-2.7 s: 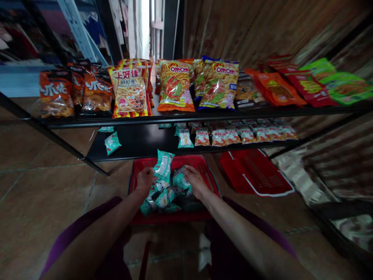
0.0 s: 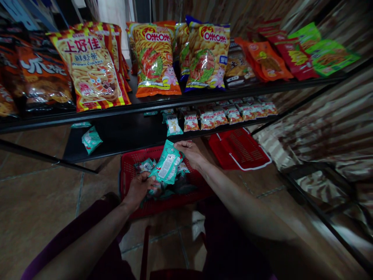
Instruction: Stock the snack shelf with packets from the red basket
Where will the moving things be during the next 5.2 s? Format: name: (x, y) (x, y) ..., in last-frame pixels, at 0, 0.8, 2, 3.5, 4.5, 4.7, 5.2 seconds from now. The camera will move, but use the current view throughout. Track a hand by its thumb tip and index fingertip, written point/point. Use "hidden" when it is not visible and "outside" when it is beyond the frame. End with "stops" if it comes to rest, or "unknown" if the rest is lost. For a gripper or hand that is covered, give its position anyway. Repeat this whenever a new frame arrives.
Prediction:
teal and white snack packet: (168, 163) (172, 167) (168, 165) (159, 153) stops
left hand: (159, 177)/(156, 180) (166, 183)/(164, 186) (165, 177)/(165, 171) (158, 170)/(158, 162) (154, 164)/(154, 162) stops
right hand: (174, 145)/(174, 148) (173, 147)/(174, 148) (177, 148)/(178, 147) (169, 160)/(171, 158) stops

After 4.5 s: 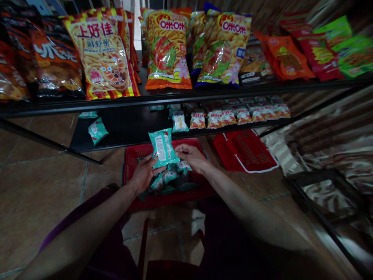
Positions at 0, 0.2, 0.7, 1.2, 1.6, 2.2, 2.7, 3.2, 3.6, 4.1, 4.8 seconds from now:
teal and white snack packet: (163, 148) (162, 148) (162, 148) (161, 148) (159, 149) (160, 143) (165, 143) (157, 155) (155, 160) (155, 165) (163, 163)
left hand: (159, 158)/(159, 156) (158, 158)/(159, 157) (158, 158)/(158, 157) (159, 159)/(158, 158) (160, 160)/(157, 157) (163, 163)/(160, 155) (164, 168)/(167, 158) (143, 145)/(141, 146) (141, 147)/(138, 148) (143, 148)/(141, 149) (156, 156)/(157, 156)
right hand: (174, 154)/(176, 152) (174, 154)/(175, 151) (174, 153)/(175, 152) (174, 153)/(174, 152) (173, 154)/(170, 152) (166, 161)/(164, 150) (171, 154)/(169, 150) (166, 162)/(165, 158) (165, 166)/(162, 162) (166, 163)/(162, 156) (175, 149)/(176, 149)

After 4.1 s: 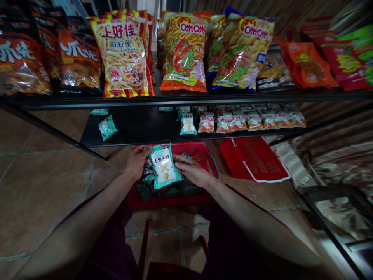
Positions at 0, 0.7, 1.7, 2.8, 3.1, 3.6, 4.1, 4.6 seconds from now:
teal and white snack packet: (164, 166) (172, 165) (180, 154) (178, 155) (176, 151) (169, 143) (170, 146) (164, 153)
left hand: (154, 148)/(151, 149) (166, 157)/(166, 157) (166, 161)/(164, 157) (166, 162)/(163, 162) (165, 160)/(162, 159) (162, 159)/(157, 157) (165, 159)/(162, 159) (163, 153)/(164, 153)
right hand: (176, 165)/(172, 157) (184, 151)/(185, 151) (195, 145)/(197, 145) (194, 142)/(196, 145) (190, 144)/(190, 146) (177, 158)/(177, 153) (177, 159)/(178, 155) (174, 165)/(172, 160)

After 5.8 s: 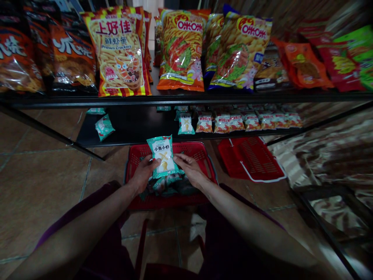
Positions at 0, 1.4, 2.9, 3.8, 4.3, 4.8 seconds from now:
teal and white snack packet: (163, 156) (165, 164) (161, 122) (164, 114) stops
left hand: (163, 160)/(162, 157) (164, 166)/(163, 164) (159, 129)/(156, 124) (163, 112)/(162, 110) (161, 115)/(162, 114) (161, 116)/(160, 114)
right hand: (173, 158)/(172, 157) (180, 151)/(178, 151) (167, 136)/(165, 132) (166, 118)/(165, 115) (167, 120)/(165, 116) (167, 121)/(166, 118)

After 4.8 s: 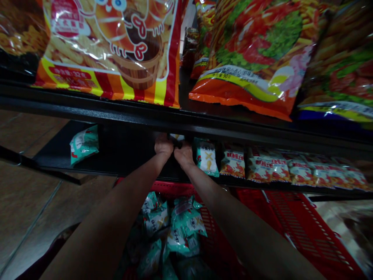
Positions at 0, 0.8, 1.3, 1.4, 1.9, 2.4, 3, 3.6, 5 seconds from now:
teal and white snack packet: (156, 219) (156, 219) (156, 219) (156, 219) (155, 220) (166, 246) (181, 219) (179, 263) (199, 270)
left hand: (169, 140)/(168, 136) (168, 140)/(170, 137) (163, 148)/(166, 144) (162, 162)/(168, 158) (143, 237)/(149, 230) (146, 243)/(161, 233) (158, 255)/(161, 224) outside/(175, 259) outside
right hand: (177, 148)/(175, 143) (176, 151)/(174, 146) (176, 159)/(175, 150) (176, 171)/(174, 158) (176, 242)/(171, 237) unknown

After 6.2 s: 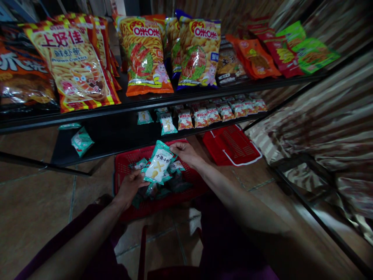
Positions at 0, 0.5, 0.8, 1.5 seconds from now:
teal and white snack packet: (159, 163) (162, 165) (163, 166) (162, 175)
left hand: (149, 172)/(148, 171) (155, 178)/(153, 177) (155, 181)/(154, 180) (157, 169)/(158, 163)

